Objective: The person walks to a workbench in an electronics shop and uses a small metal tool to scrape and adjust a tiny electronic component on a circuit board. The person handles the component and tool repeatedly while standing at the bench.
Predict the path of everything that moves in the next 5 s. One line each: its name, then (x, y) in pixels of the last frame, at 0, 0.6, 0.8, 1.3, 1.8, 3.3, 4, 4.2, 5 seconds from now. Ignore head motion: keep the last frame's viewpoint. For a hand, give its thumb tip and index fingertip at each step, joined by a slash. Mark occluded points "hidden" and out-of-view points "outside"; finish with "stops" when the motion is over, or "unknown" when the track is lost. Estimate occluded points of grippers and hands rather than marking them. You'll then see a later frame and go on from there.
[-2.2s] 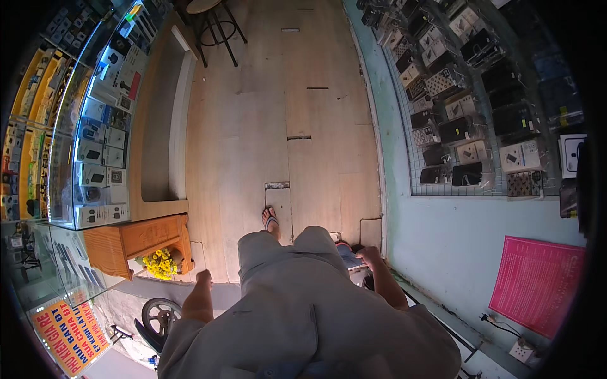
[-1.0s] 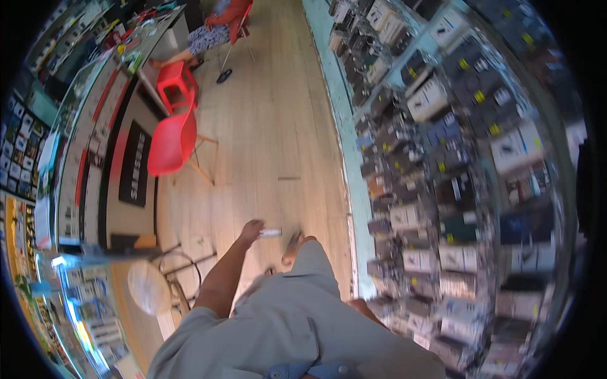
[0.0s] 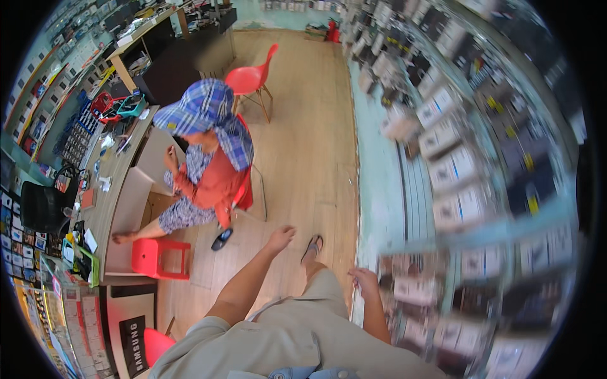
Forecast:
small white glue bottle: (356, 281) (352, 95) (352, 79) (323, 30) (297, 5) (201, 8) (169, 23) (163, 28) (151, 41)
white pointed glue bottle cap: hidden hidden hidden hidden (299, 5) (204, 7) (171, 21) (164, 26) (151, 39)
left hand: (293, 231)/(293, 231) (278, 111)/(274, 117) (308, 62)/(305, 66) (314, 25)/(311, 28) (290, 5)/(289, 6) (197, 10)/(197, 11) (186, 24)/(187, 26) (185, 26)/(187, 28) (180, 34)/(181, 35)
right hand: (350, 270)/(349, 270) (344, 88)/(344, 89) (345, 75)/(344, 77) (315, 29)/(314, 30) (291, 5)/(291, 7) (198, 10)/(199, 10) (167, 26)/(168, 26) (161, 30)/(163, 30) (152, 43)/(153, 42)

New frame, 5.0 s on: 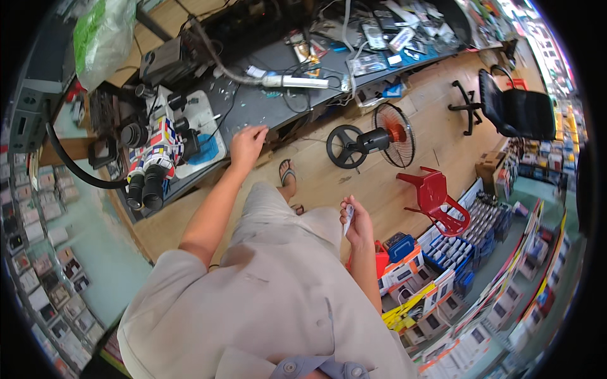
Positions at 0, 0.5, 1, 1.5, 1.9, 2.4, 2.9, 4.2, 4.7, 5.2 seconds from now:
small white glue bottle: (348, 215) (356, 184) (345, 183) (320, 161) (301, 141) (287, 148) (288, 152) (286, 162) (280, 162) (278, 160)
white pointed glue bottle cap: (345, 229) (357, 198) (349, 197) (323, 174) (299, 146) (277, 155) (276, 158) (280, 167) (269, 170) (265, 164)
left hand: (266, 130)/(265, 127) (275, 129)/(276, 123) (281, 122)/(281, 113) (319, 171)/(318, 149) (309, 152)/(303, 142) (281, 152)/(278, 149) (279, 156)/(278, 154) (283, 166)/(276, 174) (280, 160)/(283, 147) (269, 159)/(273, 147)
right hand: (352, 197)/(345, 200) (355, 167)/(349, 172) (341, 169)/(337, 173) (320, 147)/(312, 149) (301, 130)/(294, 140) (291, 142)/(282, 147) (290, 154)/(283, 152) (286, 166)/(280, 161) (283, 171)/(273, 169) (277, 169)/(269, 163)

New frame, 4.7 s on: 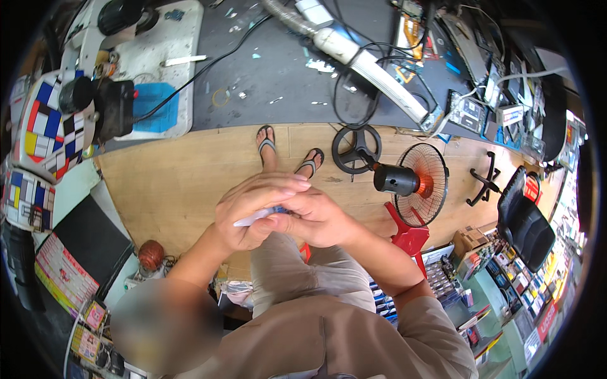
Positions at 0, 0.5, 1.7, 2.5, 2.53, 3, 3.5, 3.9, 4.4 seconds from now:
small white glue bottle: (268, 213) (268, 204) (295, 205) (324, 166) (325, 167) (315, 166) (312, 191) (330, 177) (323, 185)
white pointed glue bottle cap: (244, 222) (241, 204) hidden (338, 162) (341, 165) (340, 165) (331, 192) (352, 178) (339, 187)
left hand: (270, 230)/(288, 190) (249, 214)/(270, 173) (315, 202)/(303, 180) (335, 170)/(325, 141) (334, 168)/(326, 138) (315, 171)/(316, 155) (314, 190)/(324, 192) (331, 186)/(338, 170) (319, 182)/(326, 185)
right hand: (267, 225)/(253, 208) (258, 215)/(250, 195) (313, 214)/(297, 188) (331, 182)/(336, 158) (329, 182)/(338, 158) (335, 182)/(333, 159) (334, 205)/(328, 183) (348, 194)/(350, 169) (356, 201)/(353, 185)

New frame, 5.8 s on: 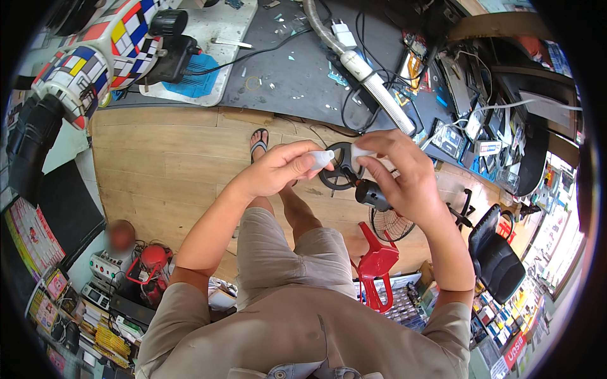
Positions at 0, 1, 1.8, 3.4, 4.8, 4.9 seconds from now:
small white glue bottle: (320, 158) (263, 96) (267, 84) (276, 66) (264, 73) (264, 64)
white pointed glue bottle cap: (361, 152) (299, 55) (296, 41) (296, 41) (321, 60) (317, 60)
left hand: (313, 159)/(324, 164) (264, 103)/(260, 93) (264, 92)/(261, 84) (275, 73)/(270, 67) (260, 79)/(255, 71) (263, 72)/(256, 65)
right hand: (365, 160)/(365, 145) (307, 73)/(309, 63) (311, 51)/(312, 36) (315, 81)/(318, 65) (324, 76)/(330, 72) (321, 73)/(327, 71)

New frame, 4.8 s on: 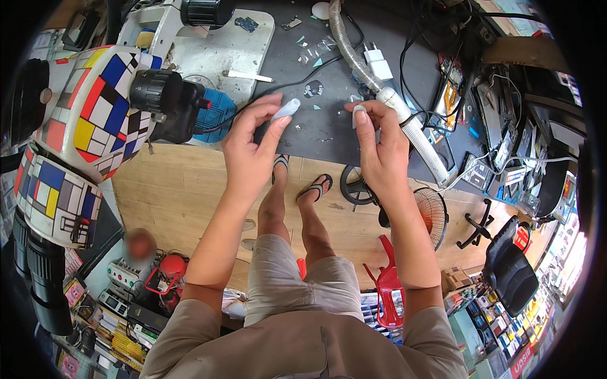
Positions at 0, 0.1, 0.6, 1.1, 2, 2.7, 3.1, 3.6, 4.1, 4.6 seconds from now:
small white glue bottle: (286, 110) (286, 100) (278, 64) (275, 94) (310, 181) (247, 224) (157, 189) (74, 94) hidden hidden
white pointed glue bottle cap: (358, 115) (353, 114) (320, 71) (352, 72) (316, 219) (218, 268) (120, 211) (61, 90) hidden hidden
thin black power cable: (274, 88) (269, 79) (259, 41) (266, 61) stops
left hand: (282, 118)/(277, 108) (285, 110)/(276, 102) (277, 76)/(267, 65) (277, 104)/(270, 93) (304, 182)/(306, 170) (256, 221)/(248, 212) (161, 197)/(152, 189) (78, 98)/(76, 99) (100, 80)/(93, 82) (87, 97)/(75, 103)
right hand: (355, 117)/(362, 110) (352, 114)/(359, 109) (324, 55)/(325, 68) (357, 68)/(352, 70) (342, 197)/(341, 178) (261, 223)/(289, 213) (178, 230)/(185, 189) (218, 231)/(230, 213) (238, 223)/(243, 201) (240, 239)/(255, 222)

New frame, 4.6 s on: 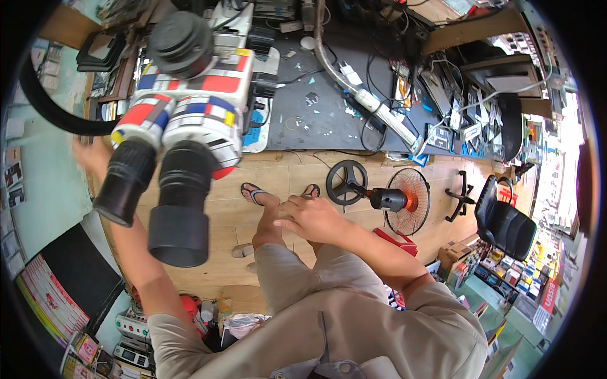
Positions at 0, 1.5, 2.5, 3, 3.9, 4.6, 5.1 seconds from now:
left hand: (98, 124)/(82, 132) (317, 206)/(313, 199) (352, 218)/(348, 204) (348, 215)/(341, 202) (351, 204)/(333, 188) (315, 207)/(308, 197) (332, 208)/(329, 210)
right hand: (276, 225)/(284, 210) (335, 225)/(332, 220) (346, 230)/(342, 213) (344, 229)/(343, 222) (352, 222)/(353, 218) (376, 202)/(369, 204) (372, 210)/(368, 211)

